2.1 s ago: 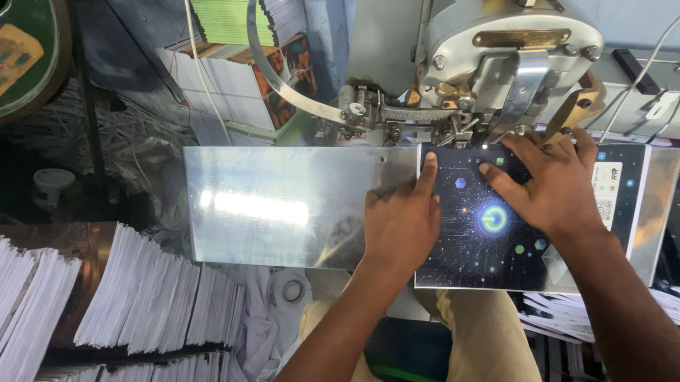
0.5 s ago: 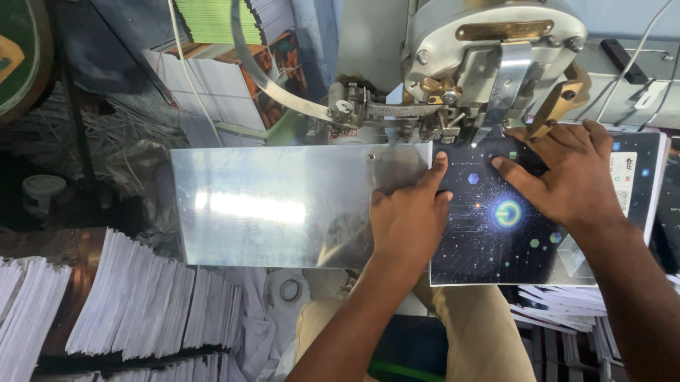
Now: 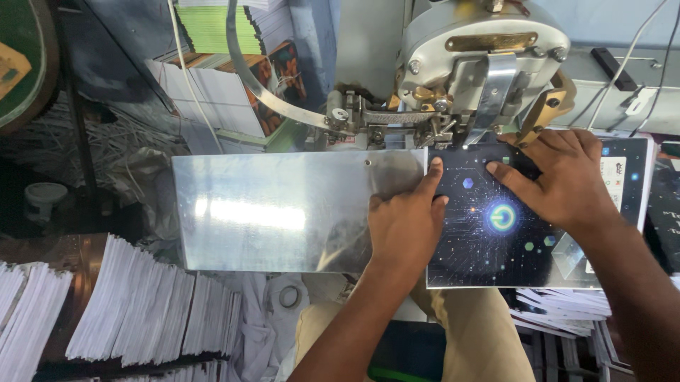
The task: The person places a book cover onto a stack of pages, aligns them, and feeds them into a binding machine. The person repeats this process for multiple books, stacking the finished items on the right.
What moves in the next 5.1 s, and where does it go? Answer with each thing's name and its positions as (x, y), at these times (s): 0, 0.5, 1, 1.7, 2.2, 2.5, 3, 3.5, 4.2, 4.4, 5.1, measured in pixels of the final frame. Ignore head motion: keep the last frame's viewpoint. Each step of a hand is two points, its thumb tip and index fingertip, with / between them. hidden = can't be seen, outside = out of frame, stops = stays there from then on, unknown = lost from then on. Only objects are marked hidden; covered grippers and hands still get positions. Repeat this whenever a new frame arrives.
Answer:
notebook with dark blue and white futuristic face cover: (538, 214) (546, 214) (556, 214) (596, 210) (664, 169) outside outside (660, 149) (630, 175) (619, 177) (609, 190)
left hand: (444, 202)/(437, 161) (452, 208)/(448, 159) (463, 206)/(462, 158) (514, 220)/(521, 199) (531, 225)/(527, 193) (526, 229)/(523, 197) (525, 229)/(523, 197) (525, 225)/(516, 195) (536, 192)/(533, 213) (528, 192)/(525, 206) (523, 197)/(523, 223)
right hand: (496, 175)/(508, 141) (522, 178)/(529, 140) (553, 187)/(542, 138) (613, 179)/(622, 139) outside outside outside (668, 170)/(637, 169) (550, 199)/(557, 168) (540, 202)/(546, 172) (549, 243)/(563, 213)

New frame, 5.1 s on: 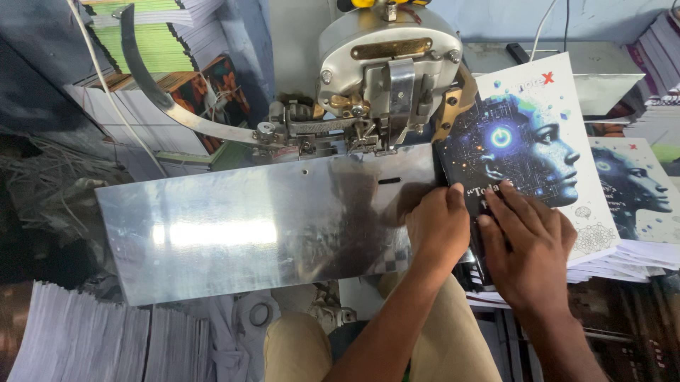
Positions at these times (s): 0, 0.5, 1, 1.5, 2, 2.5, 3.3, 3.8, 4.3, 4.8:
notebook with dark blue and white futuristic face cover: (526, 170) (524, 176) (522, 179) (534, 176) (592, 148) (619, 159) (614, 189) (610, 193) (573, 183) (573, 183)
left hand: (456, 186)/(462, 209) (458, 185)/(463, 211) (459, 187)/(463, 212) (465, 186)/(467, 214) (483, 199)/(471, 209) (483, 204)/(472, 214) (483, 208)/(470, 215) (477, 210)/(472, 212) (456, 209)/(470, 212) (432, 207)/(434, 187)
right hand: (482, 226)/(491, 196) (530, 255)/(582, 232) (541, 265)/(524, 251) (550, 262)/(549, 247) (621, 238)/(606, 233) (644, 214)/(627, 208) (613, 239)/(596, 257) (625, 224)/(621, 250) (560, 172)/(566, 177) (457, 179)/(460, 156)

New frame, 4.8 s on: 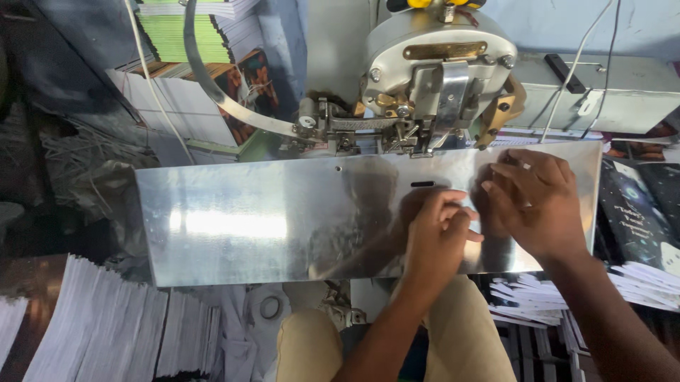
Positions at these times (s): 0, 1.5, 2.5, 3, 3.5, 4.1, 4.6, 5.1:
left hand: (463, 214)/(465, 194) (320, 218)/(308, 193) (20, 270)/(7, 250) outside outside outside outside outside
right hand: (491, 188)/(497, 165) (337, 196)/(330, 159) (317, 197)/(322, 149) (317, 197)/(323, 148) (320, 198)/(328, 150) (305, 212)/(314, 166) (193, 254)/(196, 230) (15, 298)/(54, 295)

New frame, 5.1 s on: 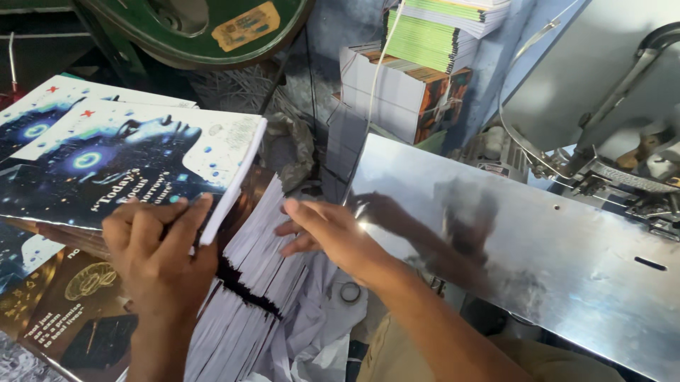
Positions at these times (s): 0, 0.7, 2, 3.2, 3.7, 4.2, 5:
notebook with dark blue and white futuristic face cover: (130, 172) (175, 196) (402, 219) (457, 226) (458, 219) (454, 216) (402, 216)
left hand: (201, 224)/(204, 202) (258, 287)/(269, 252) (383, 183)/(410, 137) (429, 176)/(407, 148) (369, 168)/(371, 179) (360, 212)/(366, 198) (329, 223)/(331, 203)
right hand: (294, 203)/(285, 210) (270, 214)/(261, 206) (457, 254)/(448, 234) (511, 259)/(500, 245) (516, 255)/(505, 240) (518, 254)/(507, 237) (498, 244)/(512, 190)

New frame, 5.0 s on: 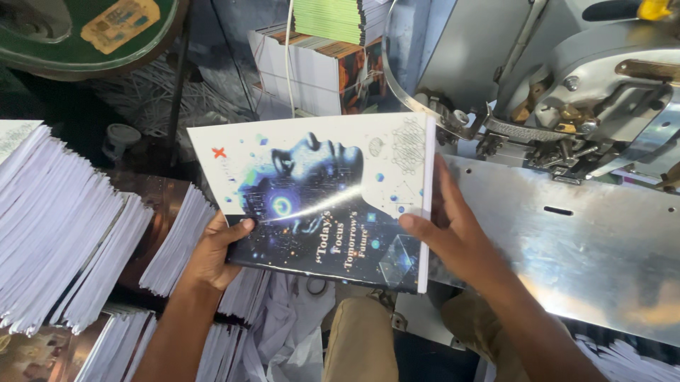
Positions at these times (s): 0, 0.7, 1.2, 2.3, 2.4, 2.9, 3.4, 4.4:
notebook with dark blue and white futuristic face cover: (321, 204) (283, 196) (272, 170) (299, 181) (303, 181) (322, 187) (343, 201) (364, 210)
left hand: (252, 224)/(252, 202) (192, 224)/(205, 203) (79, 191)/(157, 182) (203, 125)/(200, 122) (213, 120)/(212, 120) (250, 123)/(250, 124) (278, 137)/(269, 133) (301, 144)/(280, 140)
right hand: (407, 218)/(421, 159) (379, 267)/(371, 255) (364, 239)/(350, 223) (391, 188)/(378, 175) (394, 183)/(384, 171) (407, 169)/(398, 168) (423, 176)/(424, 175) (451, 172)/(452, 192)

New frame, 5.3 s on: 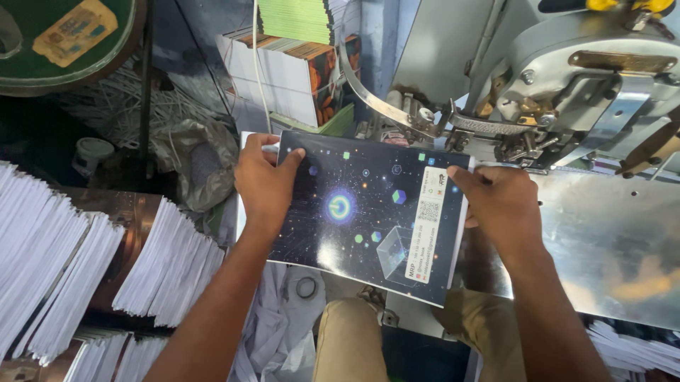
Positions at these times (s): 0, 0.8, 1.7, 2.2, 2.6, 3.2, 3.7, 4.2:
notebook with dark blue and white futuristic face cover: (369, 215) (412, 223) (444, 226) (458, 225) (460, 226) (487, 233) (504, 238) (522, 242)
left hand: (299, 152)/(275, 141) (342, 159)/(328, 141) (372, 174)/(358, 146) (386, 174)/(374, 145) (390, 175)/(376, 146) (414, 181)/(408, 163) (432, 185)/(427, 166) (449, 190)/(444, 170)
right hand: (453, 172)/(460, 193) (505, 178)/(513, 199) (543, 196)/(585, 176) (561, 193)/(572, 172) (561, 196)/(573, 174) (567, 200)/(579, 172) (553, 201)/(569, 174) (549, 201)/(577, 173)

